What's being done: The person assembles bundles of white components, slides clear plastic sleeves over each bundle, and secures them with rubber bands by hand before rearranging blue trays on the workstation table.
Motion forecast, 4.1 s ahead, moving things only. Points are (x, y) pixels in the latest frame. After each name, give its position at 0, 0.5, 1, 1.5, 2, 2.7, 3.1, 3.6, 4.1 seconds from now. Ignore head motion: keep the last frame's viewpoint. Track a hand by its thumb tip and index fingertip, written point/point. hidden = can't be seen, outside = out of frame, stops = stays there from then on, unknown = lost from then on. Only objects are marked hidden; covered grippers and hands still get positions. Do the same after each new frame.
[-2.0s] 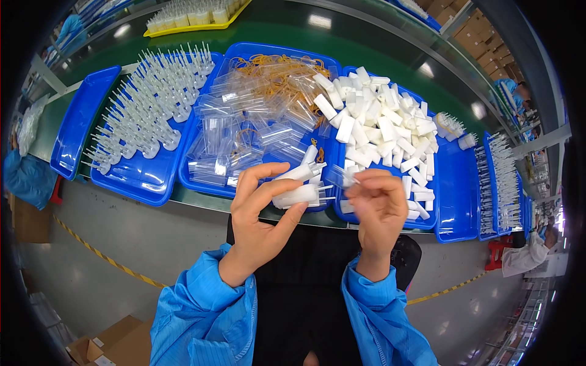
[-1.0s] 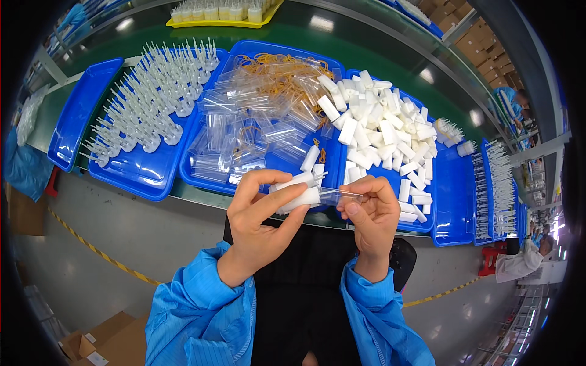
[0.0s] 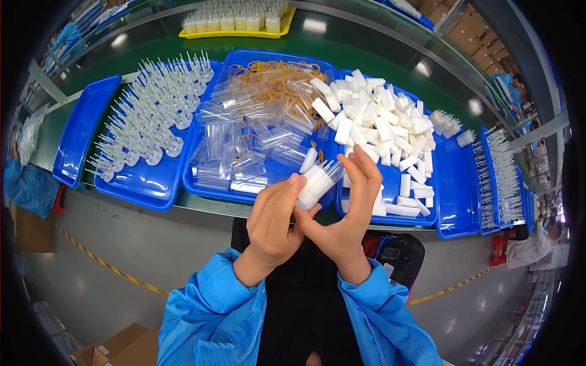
bundle of white components on a pronged base: (314, 187) (281, 177) (238, 172) (274, 182) (290, 184) (287, 195) (290, 195) (291, 195) (294, 198)
clear plastic sleeve: hidden hidden (290, 153) (313, 191) (327, 202) (340, 192) (331, 200) stops
left hand: (314, 204)/(299, 177) (281, 193)/(260, 170) (235, 190)/(219, 171) (279, 200)/(266, 185) (291, 203)/(283, 180) (298, 208)/(288, 191) (296, 207)/(290, 192) (299, 204)/(295, 190) (303, 212)/(302, 194)
right hand: (301, 204)/(342, 157) (280, 198)/(300, 152) (287, 158)/(289, 139) (300, 210)/(326, 185) (309, 212)/(335, 193) (343, 194)/(343, 178) (332, 201)/(340, 188) (326, 199)/(334, 188) (323, 202)/(332, 186)

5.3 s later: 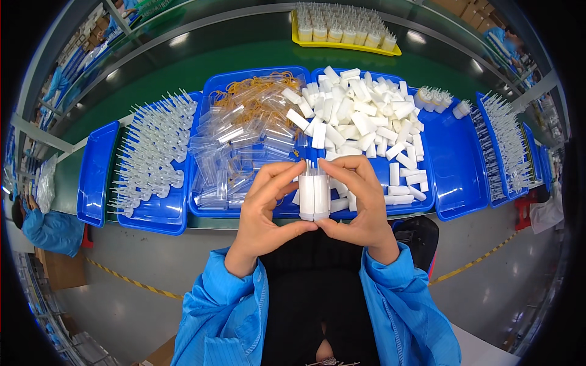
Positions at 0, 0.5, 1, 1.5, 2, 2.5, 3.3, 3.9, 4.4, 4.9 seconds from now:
bundle of white components on a pronged base: (314, 194) (314, 195) (329, 204) (306, 196) (277, 196) (268, 203) (256, 189) (298, 197) (301, 185) (294, 188)
yellow rubber band: hidden hidden hidden hidden hidden (240, 85) (257, 73) (311, 180) (311, 174) (304, 185)
left hand: (318, 227)/(305, 165) (320, 224)/(309, 173) (321, 227)/(305, 175) (321, 227)/(299, 161) (290, 213)/(278, 180) (282, 219)/(270, 187) (272, 206)/(254, 164) (305, 222)/(305, 179) (304, 201)/(297, 165) (286, 201)/(287, 169)
right hand: (321, 219)/(322, 166) (328, 219)/(325, 166) (335, 228)/(324, 170) (316, 204)/(322, 179) (298, 119)/(289, 110) (244, 82)/(239, 82) (264, 69)/(270, 70) (311, 171)/(315, 174) (335, 179)/(324, 142) (312, 211)/(300, 164)

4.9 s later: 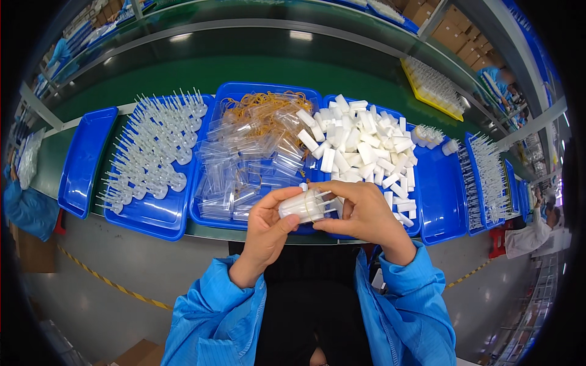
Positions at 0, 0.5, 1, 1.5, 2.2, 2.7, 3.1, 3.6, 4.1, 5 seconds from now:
bundle of white components on a pronged base: (303, 207) (294, 194) (309, 203) (332, 220) (442, 162) hidden hidden hidden hidden hidden
yellow rubber band: (313, 205) (312, 196) (319, 200) (321, 220) hidden hidden hidden hidden hidden hidden
pronged plastic base for white components: hidden hidden hidden hidden hidden hidden (163, 191) (148, 195) (276, 197) (310, 204)
white wedge component: hidden hidden hidden hidden hidden hidden hidden (350, 201) (380, 190) (321, 201)
left hand: (296, 218)/(297, 188) (275, 205)/(288, 175) (307, 213)/(308, 195) (304, 225)/(323, 202) (322, 220)/(313, 181) (237, 210)/(232, 197) (167, 195)/(160, 195) (149, 196)/(146, 196) (264, 207)/(264, 198) (304, 214)/(304, 197)
right hand: (318, 229)/(311, 184) (368, 197)/(362, 199) (308, 225)/(315, 181) (297, 236)/(301, 200) (435, 161)/(443, 161) (444, 161)/(444, 154) (375, 209)/(373, 197) (356, 210)/(354, 194) (387, 193)/(384, 188) (329, 204)/(337, 199)

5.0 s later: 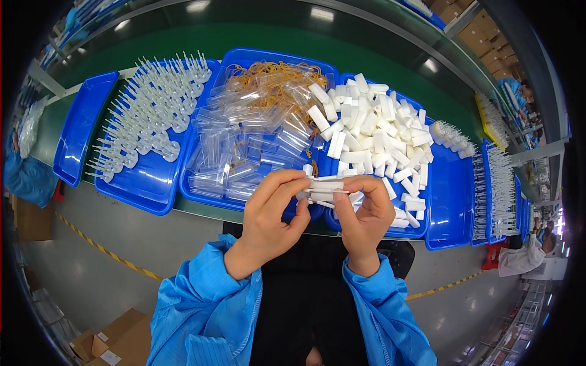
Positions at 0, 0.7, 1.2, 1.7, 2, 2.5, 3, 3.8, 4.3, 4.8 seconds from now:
pronged plastic base for white components: (314, 189) (312, 190) (309, 188) (321, 190) (319, 186) (322, 191) (323, 189) (323, 187) (324, 181) (329, 187)
white wedge component: (327, 188) (308, 195) (314, 199) hidden hidden hidden hidden hidden hidden hidden
white wedge component: hidden (387, 187) (364, 190) (330, 185) (327, 181) (323, 191) hidden hidden hidden hidden
white wedge component: hidden hidden hidden hidden hidden hidden hidden (373, 178) (341, 188) (342, 183)
right hand: (336, 193)/(345, 188) (382, 192)/(391, 173) (365, 198)/(369, 177) (337, 188)/(348, 183) (333, 192)/(341, 184) (335, 195)/(330, 182) (361, 192)/(361, 177) (378, 182)/(382, 171) (349, 193)/(354, 183) (353, 188)/(365, 174)

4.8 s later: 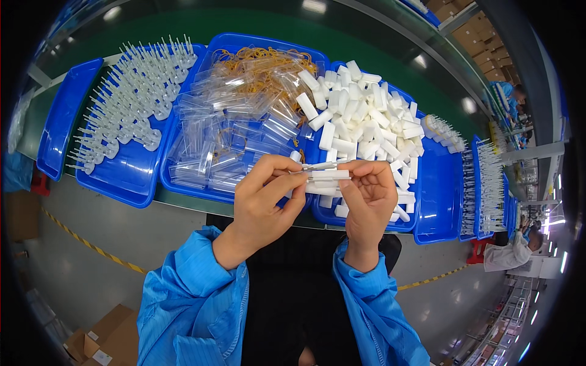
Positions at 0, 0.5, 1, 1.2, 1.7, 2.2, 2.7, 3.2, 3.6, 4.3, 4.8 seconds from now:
white wedge component: (331, 175) (332, 174) (326, 177) (322, 186) hidden hidden hidden hidden hidden hidden hidden
white wedge component: hidden hidden hidden hidden hidden (361, 166) (334, 188) (328, 175) (322, 174) hidden hidden
left hand: (302, 184)/(305, 175) (305, 187)/(304, 179) (302, 192)/(307, 169) (305, 200)/(318, 174) (297, 181)/(301, 173) (298, 182)/(299, 173) (300, 176)/(297, 172) (303, 185)/(306, 169) (302, 185)/(306, 155) (295, 175)/(299, 173) (298, 182)/(300, 174)
right hand: (342, 179)/(356, 166) (343, 181)/(351, 167) (337, 193)/(345, 177) (331, 202)/(336, 177) (345, 181)/(351, 164) (364, 172)/(365, 163) (341, 196)/(350, 188) (335, 184)/(343, 169) (327, 187)/(331, 165) (355, 184)/(364, 169) (352, 183)/(358, 170)

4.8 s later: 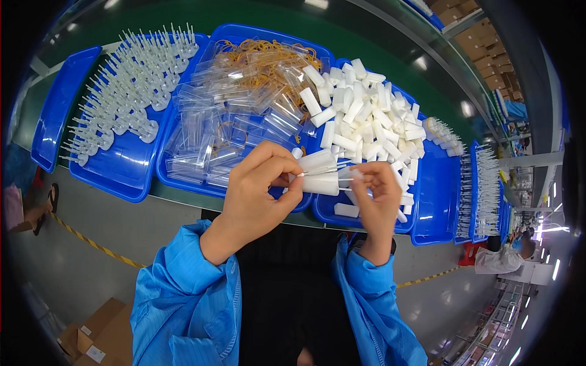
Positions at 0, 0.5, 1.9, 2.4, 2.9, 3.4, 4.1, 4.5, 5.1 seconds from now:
pronged plastic base for white components: (320, 174) (324, 172) (324, 190) (216, 157) (205, 134) (230, 150) (286, 170) (281, 174) (282, 172)
clear plastic sleeve: hidden hidden hidden hidden hidden (307, 151) (325, 214) (322, 222) (312, 212)
left hand: (300, 180)/(303, 172) (302, 180)/(304, 173) (314, 219)/(316, 170) (232, 200)/(203, 128) (203, 169)/(190, 115) (212, 162)/(214, 127) (286, 195)/(286, 164) (284, 192)/(284, 163) (280, 187)/(283, 160)
right hand: (353, 182)/(360, 169) (357, 176)/(370, 172) (308, 181)/(302, 159) (249, 157)/(240, 139) (240, 168)/(229, 156) (312, 161)/(314, 141) (332, 218)/(327, 173) (322, 229)/(315, 184) (313, 215)/(304, 170)

